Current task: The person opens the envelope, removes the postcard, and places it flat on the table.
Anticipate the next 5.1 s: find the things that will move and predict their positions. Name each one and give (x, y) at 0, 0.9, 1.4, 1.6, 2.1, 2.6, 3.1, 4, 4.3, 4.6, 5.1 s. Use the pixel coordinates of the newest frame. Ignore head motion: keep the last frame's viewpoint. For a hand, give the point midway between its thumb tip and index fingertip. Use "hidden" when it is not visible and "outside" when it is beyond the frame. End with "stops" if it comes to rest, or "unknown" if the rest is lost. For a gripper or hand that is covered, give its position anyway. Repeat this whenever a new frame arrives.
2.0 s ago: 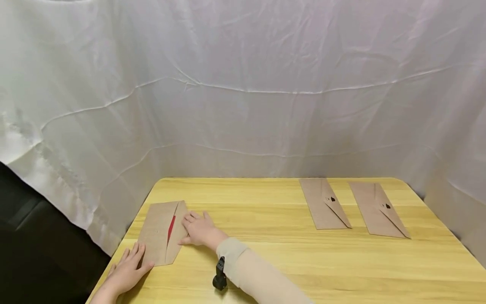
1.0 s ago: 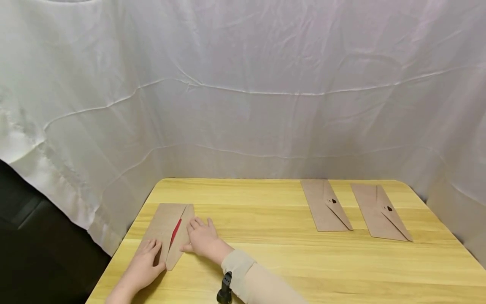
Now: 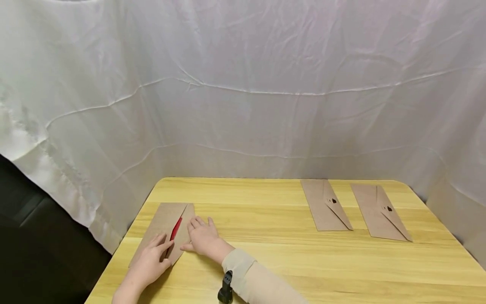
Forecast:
left hand: (173, 251) (172, 250) (170, 241) stops

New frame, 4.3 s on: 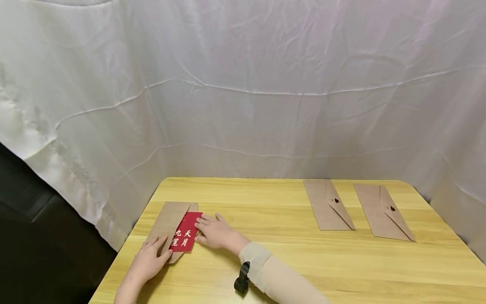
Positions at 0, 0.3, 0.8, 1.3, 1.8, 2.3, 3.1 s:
red postcard with white characters: (184, 232) (187, 231) (187, 230) (187, 229) (187, 230) (191, 229) (202, 226)
right hand: (196, 232) (199, 230) (199, 227) (197, 214) (199, 213) (203, 212) (212, 210)

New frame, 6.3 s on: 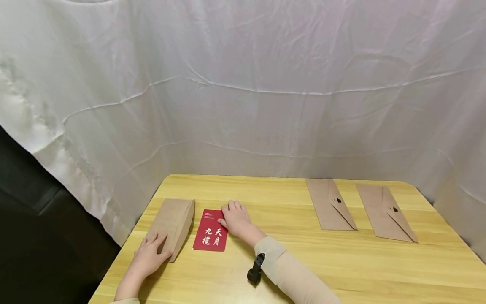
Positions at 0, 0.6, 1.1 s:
left hand: (173, 241) (170, 234) (183, 220)
right hand: (222, 214) (223, 210) (232, 207)

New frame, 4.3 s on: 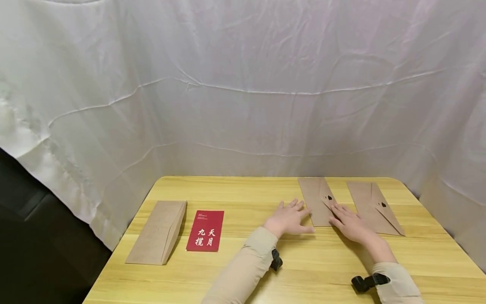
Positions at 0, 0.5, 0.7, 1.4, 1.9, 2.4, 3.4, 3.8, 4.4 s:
brown envelope with heart seal: (321, 202) (319, 202) (319, 202) (309, 205) (300, 208) (292, 211) (274, 218) (268, 221) (258, 225)
left hand: (315, 220) (318, 227) (318, 228) (306, 230) (297, 232) (287, 237) (267, 245) (260, 248) (249, 252)
right hand: (331, 212) (329, 214) (328, 215) (319, 219) (311, 223) (303, 227) (287, 236) (280, 240) (269, 246)

